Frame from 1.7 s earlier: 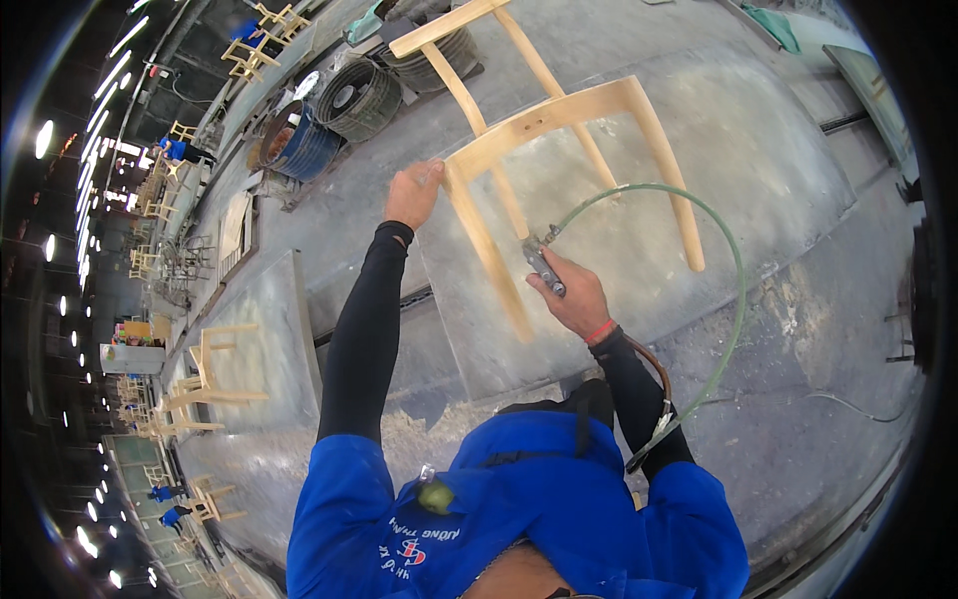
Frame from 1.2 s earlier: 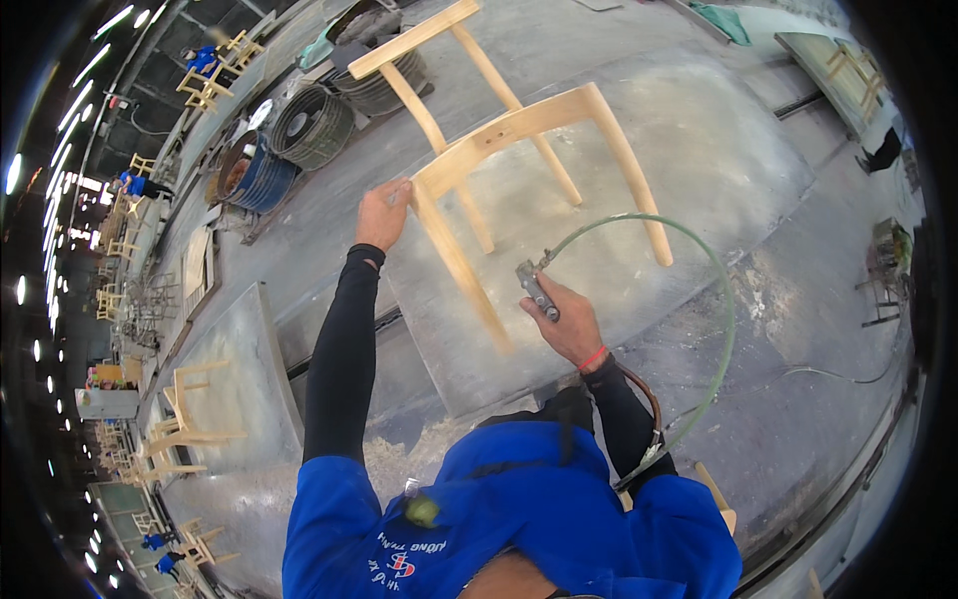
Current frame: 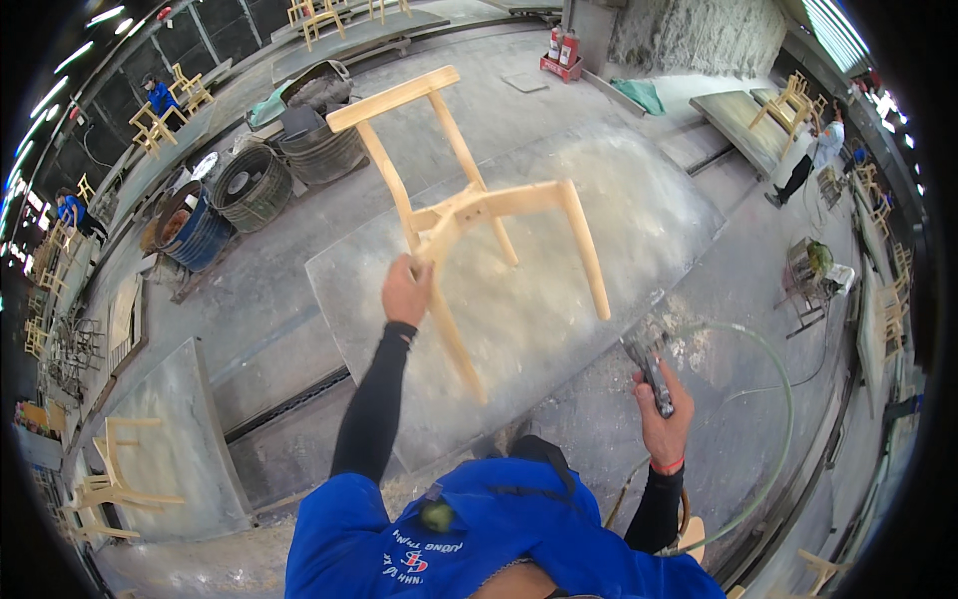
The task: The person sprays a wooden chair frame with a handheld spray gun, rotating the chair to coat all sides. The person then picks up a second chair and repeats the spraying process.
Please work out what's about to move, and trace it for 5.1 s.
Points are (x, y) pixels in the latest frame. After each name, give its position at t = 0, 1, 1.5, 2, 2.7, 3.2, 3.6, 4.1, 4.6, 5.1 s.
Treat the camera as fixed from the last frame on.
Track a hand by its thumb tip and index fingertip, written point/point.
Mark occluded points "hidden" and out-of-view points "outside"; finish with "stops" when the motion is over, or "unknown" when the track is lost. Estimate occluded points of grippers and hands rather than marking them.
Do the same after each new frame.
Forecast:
light wooden chair frame: (467, 210) (468, 252) (473, 243) stops
metal spray gun with hose: (650, 367) (659, 386) (637, 414) (664, 440) (645, 413) (672, 367) (671, 340) (699, 288) (657, 319) (687, 327)
left hand: (431, 268)/(415, 263) (389, 324)/(375, 319) (443, 504)/(438, 502) (472, 436)/(468, 434) (475, 497)/(472, 499) (488, 482)/(485, 483) (488, 455)/(482, 457) (568, 460)/(558, 464) (542, 428)/(529, 433) (523, 330)/(510, 328)
right hand: (640, 385)/(654, 357) (651, 396)/(660, 372) (632, 423)/(634, 404) (659, 454)/(660, 424) (646, 419)/(639, 407) (675, 369)/(662, 370) (675, 341)/(659, 342) (708, 292)/(686, 290) (655, 322)/(652, 328) (688, 334)/(680, 328)

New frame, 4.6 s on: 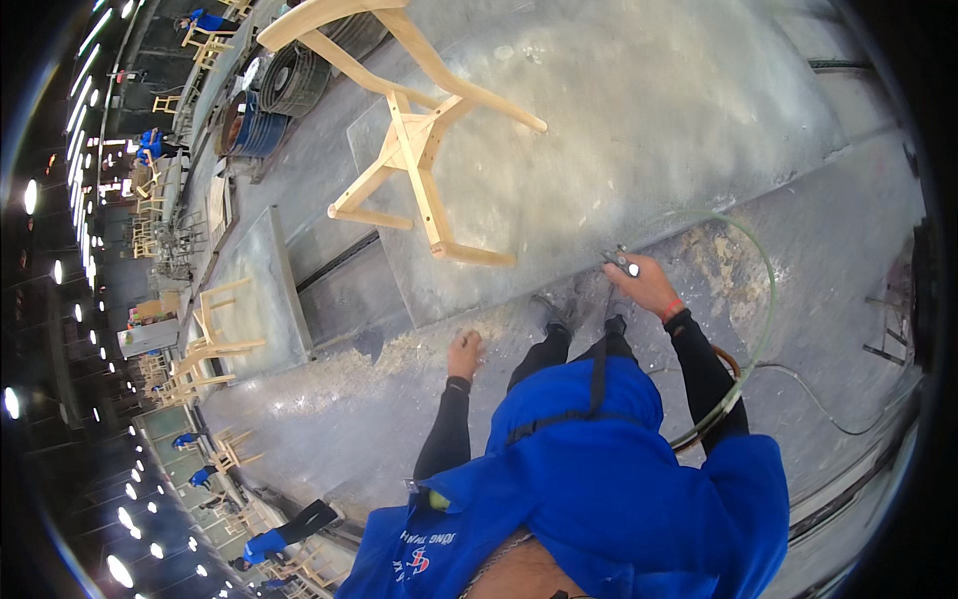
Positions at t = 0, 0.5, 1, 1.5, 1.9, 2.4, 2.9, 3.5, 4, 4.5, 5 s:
metal spray gun with hose: (620, 262) (629, 302) (635, 298) (526, 325) (563, 333) (507, 401) (515, 426) (461, 452) (462, 450) (449, 444) (451, 448)
left hand: (477, 334)/(474, 331) (465, 232)/(456, 227) (393, 254)/(391, 246) (333, 217)/(338, 213) (333, 217)/(340, 215) (326, 217)/(335, 220) (309, 203)/(328, 203) (326, 184)/(338, 194) (330, 171)/(349, 186) (337, 164)/(355, 183) (345, 170)/(357, 180)
right hand: (608, 268)/(614, 271) (618, 314)/(625, 295) (620, 312)/(630, 280) (518, 355)/(529, 301) (549, 356)/(567, 310) (495, 427)/(507, 376) (506, 449)/(515, 408) (463, 474)/(455, 444) (466, 462)/(453, 433) (454, 457)/(440, 430) (455, 460)/(442, 435)

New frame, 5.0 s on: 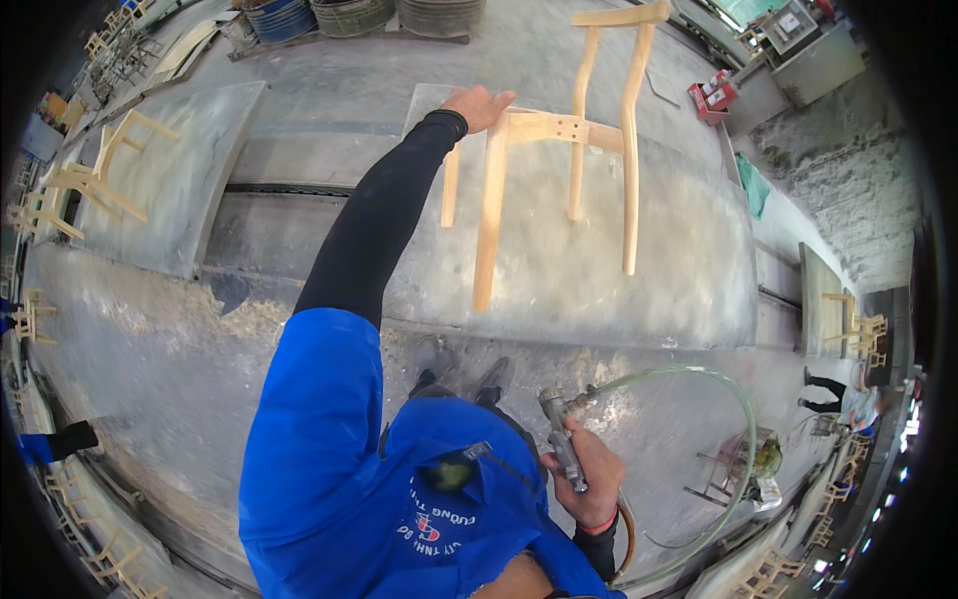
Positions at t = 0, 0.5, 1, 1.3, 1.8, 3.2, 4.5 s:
light wooden chair frame: (557, 127) (603, 141) (635, 154) (636, 154) (645, 158) (649, 159) (663, 163)
metal spray gun with hose: (563, 436) (561, 356) (577, 241) (550, 261) (573, 269) (680, 410) (686, 398)
left hand: (514, 98)/(485, 114) (509, 128)/(485, 121) (514, 133)/(493, 130) (518, 130)/(496, 129) (525, 126)/(505, 123) (536, 124)/(510, 132) (567, 134)/(535, 147)
right hand: (542, 456)/(571, 414) (546, 357)/(555, 341) (572, 247)/(577, 231) (545, 262)/(543, 256) (569, 274)/(571, 261) (673, 412)/(680, 399) (674, 407)/(691, 387)

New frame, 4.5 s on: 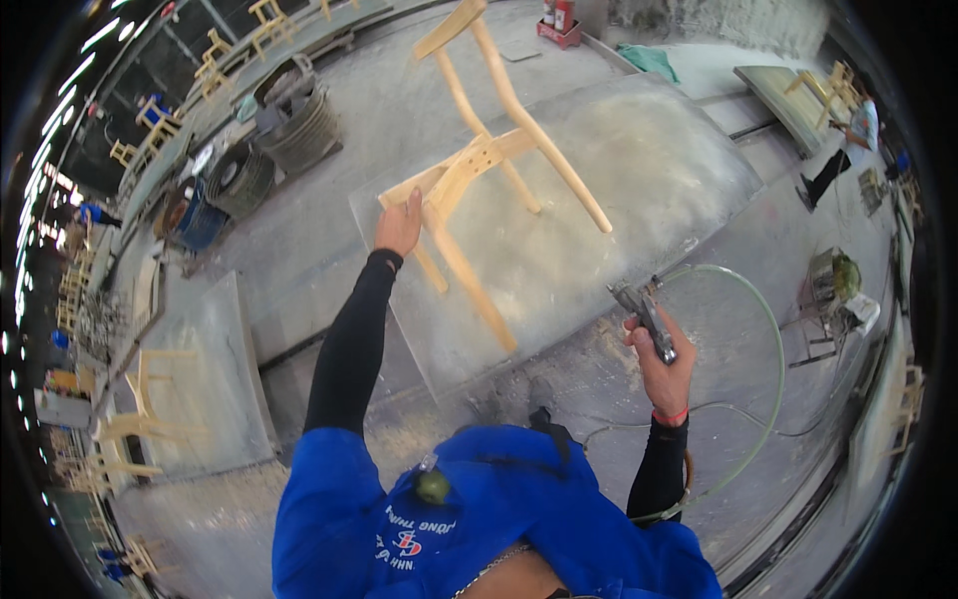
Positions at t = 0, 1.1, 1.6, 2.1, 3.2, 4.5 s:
light wooden chair frame: (473, 159) (488, 157) (501, 160) (529, 196) (550, 147) (550, 147)
metal spray gun with hose: (644, 314) (538, 424) (587, 402) (630, 369) (652, 388) (758, 295)
left hand: (417, 191)/(412, 214) (438, 162)/(439, 190) (477, 215)/(458, 224) (539, 299)/(521, 279) (473, 391)/(480, 384) (540, 333)/(535, 332)
right hand: (634, 332)/(644, 302) (523, 442)/(537, 403) (572, 416)/(589, 384) (615, 380)/(633, 353) (624, 401)/(666, 376) (758, 307)/(754, 280)

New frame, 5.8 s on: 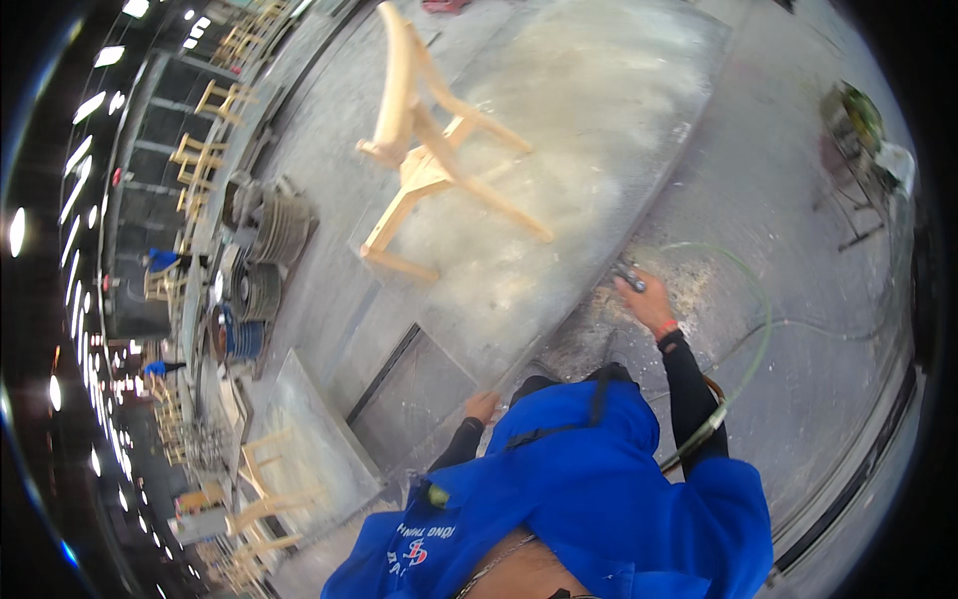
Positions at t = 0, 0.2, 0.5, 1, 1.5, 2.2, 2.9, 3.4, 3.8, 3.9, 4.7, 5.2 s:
light wooden chair frame: (428, 168) (428, 168) (428, 168) (428, 168) (428, 168) (428, 168) (421, 176) (446, 219) (446, 220) (448, 219) (416, 207) (421, 204)
metal spray gun with hose: (629, 277) (622, 297) (517, 307) (464, 320) (519, 325) (520, 358) (577, 409) (581, 401) (565, 383) (562, 385) (506, 389) (455, 411)
left hand: (497, 393)/(498, 394) (508, 399)/(508, 398) (502, 394)/(504, 393) (483, 420)/(484, 423) (491, 397)/(491, 394) (489, 400)/(488, 397) (442, 118)/(427, 104) (374, 296)/(366, 259) (409, 289)/(391, 271) (410, 270)/(403, 268) (319, 203)/(328, 209) (324, 203)/(331, 204)
right hand: (618, 282)/(619, 279) (612, 303)/(615, 307) (511, 321)/(515, 288) (456, 334)/(461, 307) (510, 342)/(517, 309) (511, 372)/(521, 339) (564, 419)/(583, 394) (568, 413)/(586, 388) (553, 395)/(569, 364) (548, 398)/(565, 366) (487, 406)/(510, 357) (442, 436)/(465, 385)

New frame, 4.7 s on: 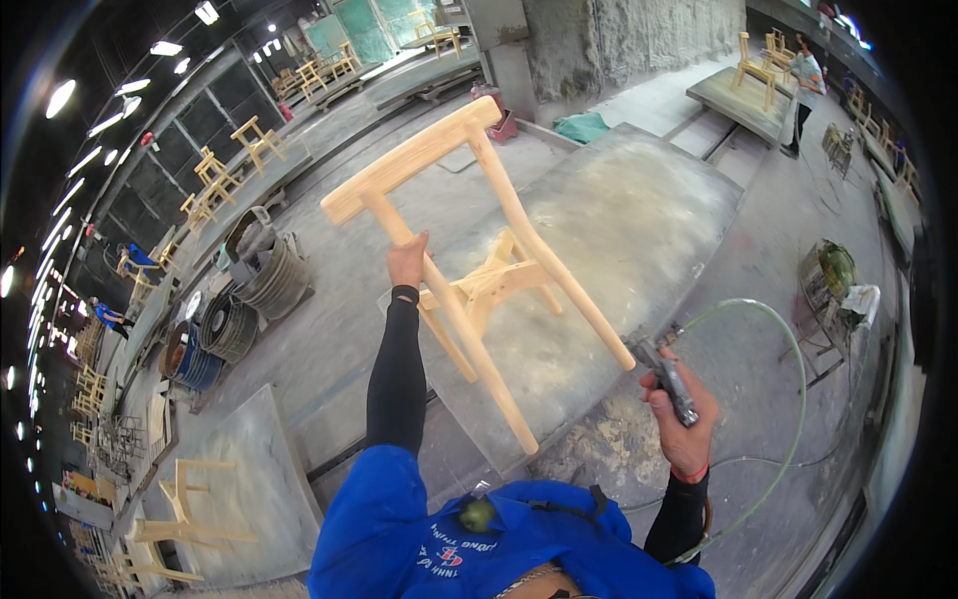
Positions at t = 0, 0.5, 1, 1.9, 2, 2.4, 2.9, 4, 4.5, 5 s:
light wooden chair frame: (482, 285) (486, 283) (496, 281) (502, 282) (502, 281) (506, 279) (506, 282) (525, 258) (530, 255) (546, 248)
metal spray gun with hose: (665, 377) (665, 365) (664, 390) (640, 420) (615, 438) (599, 433) (590, 435) (611, 476) (670, 468) (714, 434)
left hand: (424, 233)/(423, 245) (429, 234)/(427, 242) (449, 247)/(447, 257) (473, 260)/(466, 268) (477, 264)/(467, 271) (485, 277)/(472, 277) (367, 167)/(378, 153) (420, 134)/(423, 142) (421, 140)/(418, 130) (424, 137)/(415, 128)
right hand: (650, 394)/(665, 353) (651, 393)/(671, 343) (648, 416)/(671, 365) (621, 451)/(647, 394) (598, 467)/(619, 412) (579, 470)/(607, 417) (571, 464)/(596, 416) (591, 501)/(616, 462) (654, 481)/(678, 451) (704, 440)/(721, 419)

